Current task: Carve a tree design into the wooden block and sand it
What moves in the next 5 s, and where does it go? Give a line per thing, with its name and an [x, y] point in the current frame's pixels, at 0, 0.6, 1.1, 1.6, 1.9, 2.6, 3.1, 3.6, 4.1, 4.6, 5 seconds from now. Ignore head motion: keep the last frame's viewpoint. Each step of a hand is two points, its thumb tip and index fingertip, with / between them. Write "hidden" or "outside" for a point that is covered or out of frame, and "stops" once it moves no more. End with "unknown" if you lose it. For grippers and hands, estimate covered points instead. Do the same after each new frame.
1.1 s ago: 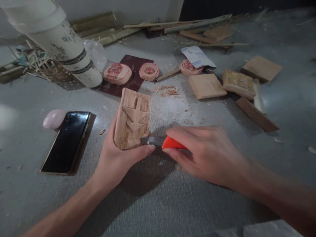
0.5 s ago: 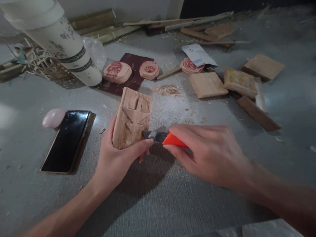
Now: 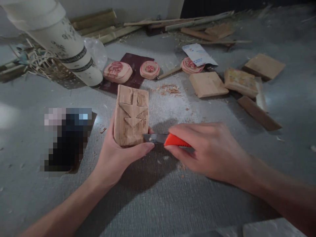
wooden block with carved tree: [132, 116] [133, 117] [132, 116] [132, 116] [133, 116] [132, 116] [132, 115] [133, 116] [134, 117] [135, 117] [138, 118]
left hand: [153, 146]/[137, 117] [153, 145]/[135, 125] [152, 146]/[136, 120] [152, 143]/[134, 128] [153, 144]/[136, 124] [154, 142]/[135, 128] [153, 144]/[138, 122] [153, 148]/[137, 119] [155, 141]/[138, 134] [154, 148]/[138, 123] [154, 141]/[141, 148]

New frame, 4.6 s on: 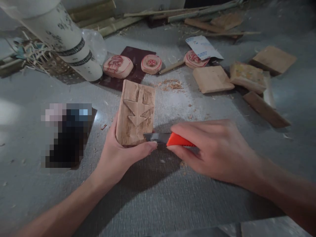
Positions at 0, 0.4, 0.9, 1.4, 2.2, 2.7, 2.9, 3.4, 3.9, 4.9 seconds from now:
wooden block with carved tree: [136, 113] [139, 114] [148, 116] [137, 112] [141, 117] [136, 115] [134, 114] [135, 114] [133, 114] [135, 116]
orange utility knife: [176, 140] [177, 137] [179, 137] [179, 133] [178, 134] [181, 128] [180, 131] [179, 133] stops
left hand: [156, 145]/[139, 120] [155, 138]/[142, 145] [143, 123]/[138, 137] [138, 127]/[136, 125] [140, 123]/[153, 131] [144, 130]/[153, 128] [144, 127]/[150, 123] [144, 131]/[145, 134] [143, 131]/[138, 129] [145, 125]/[145, 135]
right hand: [173, 142]/[179, 145] [173, 139]/[181, 143] [176, 140]/[177, 141] [175, 137]/[177, 140] [173, 137]/[177, 140] [175, 132]/[183, 136] [175, 134]/[182, 138] [173, 137]/[179, 140] [175, 136]/[181, 140] [175, 139]/[180, 142]

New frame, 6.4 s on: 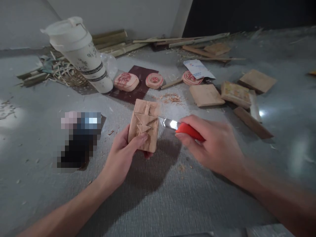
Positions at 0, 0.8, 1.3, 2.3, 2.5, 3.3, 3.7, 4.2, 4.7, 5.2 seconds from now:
wooden block with carved tree: [144, 125] [148, 130] [149, 133] [150, 144] [147, 135] [140, 140] [149, 147] [152, 139] [151, 139] [153, 137]
orange utility knife: [185, 129] [182, 122] [194, 121] [187, 129] [185, 131] [184, 130] [180, 134] [183, 127] stops
left hand: [148, 133]/[149, 133] [153, 137]/[153, 130] [153, 141]/[154, 139] [136, 122]/[147, 122] [130, 135]/[142, 112] [142, 146]/[137, 119] [148, 141]/[153, 125] [157, 147]/[149, 127] [151, 146]/[147, 135] [140, 139]/[144, 117]
right hand: [178, 132]/[182, 136] [181, 123]/[178, 123] [176, 125]/[180, 126] [172, 136]/[169, 141] [171, 137]/[166, 137] [168, 138]/[171, 143] [165, 145]/[172, 149] [171, 138]/[171, 141] stops

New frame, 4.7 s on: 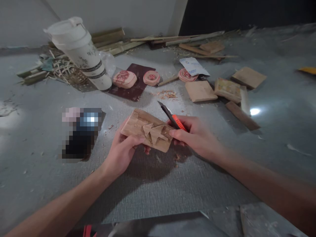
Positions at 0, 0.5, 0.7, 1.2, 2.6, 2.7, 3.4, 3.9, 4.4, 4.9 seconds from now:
wooden block with carved tree: [148, 130] [149, 129] [151, 129] [147, 127] [134, 125] [133, 125] [137, 123] [135, 126] stops
orange utility knife: [175, 121] [175, 119] [176, 118] [175, 120] [168, 115] [167, 114] [165, 121] [165, 121] [165, 121] [167, 124]
left hand: [148, 136]/[145, 127] [138, 129]/[141, 111] [142, 127]/[141, 111] [147, 128]/[138, 115] [120, 108]/[142, 115] [119, 108]/[143, 114] [126, 114]/[143, 110] [123, 112]/[138, 102] [124, 112]/[139, 103] [127, 111]/[141, 103]
right hand: [166, 131]/[165, 133] [166, 129]/[167, 132] [167, 127]/[167, 130] [165, 129]/[164, 132] [170, 122]/[167, 121] [169, 123]/[166, 122] [167, 129]/[164, 132] stops

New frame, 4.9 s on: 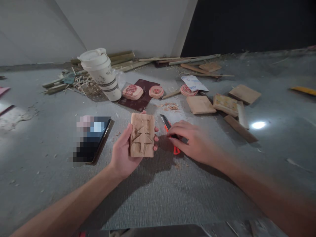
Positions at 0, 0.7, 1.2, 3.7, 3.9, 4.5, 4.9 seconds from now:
wooden block with carved tree: [142, 135] [148, 148] [149, 150] [149, 155] [150, 149] [145, 144] [144, 144]
orange utility knife: [170, 134] [178, 133] [174, 137] [172, 142] stops
small round wooden stamp with red pattern: [157, 92] [157, 92] [157, 92] [131, 114] [149, 103] [155, 97] [155, 97]
left hand: [136, 121]/[148, 114] [156, 132]/[151, 135] [154, 138]/[152, 134] [159, 144]/[158, 144] [156, 138]/[159, 137] [141, 125]/[156, 131] [140, 125]/[155, 130]
right hand: [170, 138]/[168, 141] [175, 135]/[175, 133] [170, 141]/[169, 136] [142, 124]/[125, 95] [149, 110]/[146, 91] [186, 89]/[193, 86] [188, 89]/[194, 85]

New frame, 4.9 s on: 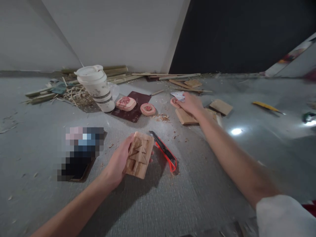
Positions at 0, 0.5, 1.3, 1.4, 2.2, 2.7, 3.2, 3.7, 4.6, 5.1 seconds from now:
white sandpaper piece with blue print: [178, 96] [188, 90] [136, 121] [135, 121] [131, 131] [133, 136] [136, 135] [136, 139] [139, 145] [138, 141]
left hand: [134, 136]/[148, 140] [138, 136]/[144, 138] [138, 137]/[125, 111] [140, 137]/[124, 111] [134, 136]/[138, 132] [139, 131]/[142, 139] [134, 127]/[136, 136] [138, 131]/[142, 139] [137, 136]/[136, 147] [134, 134]/[132, 146]
right hand: [176, 101]/[181, 97] [187, 92]/[192, 88] [138, 108]/[148, 117] [135, 108]/[145, 118] [132, 109]/[137, 111] [132, 113]/[138, 121] [138, 124]/[134, 118] [140, 125]/[138, 124] [143, 129]/[144, 135] [144, 127]/[147, 133]

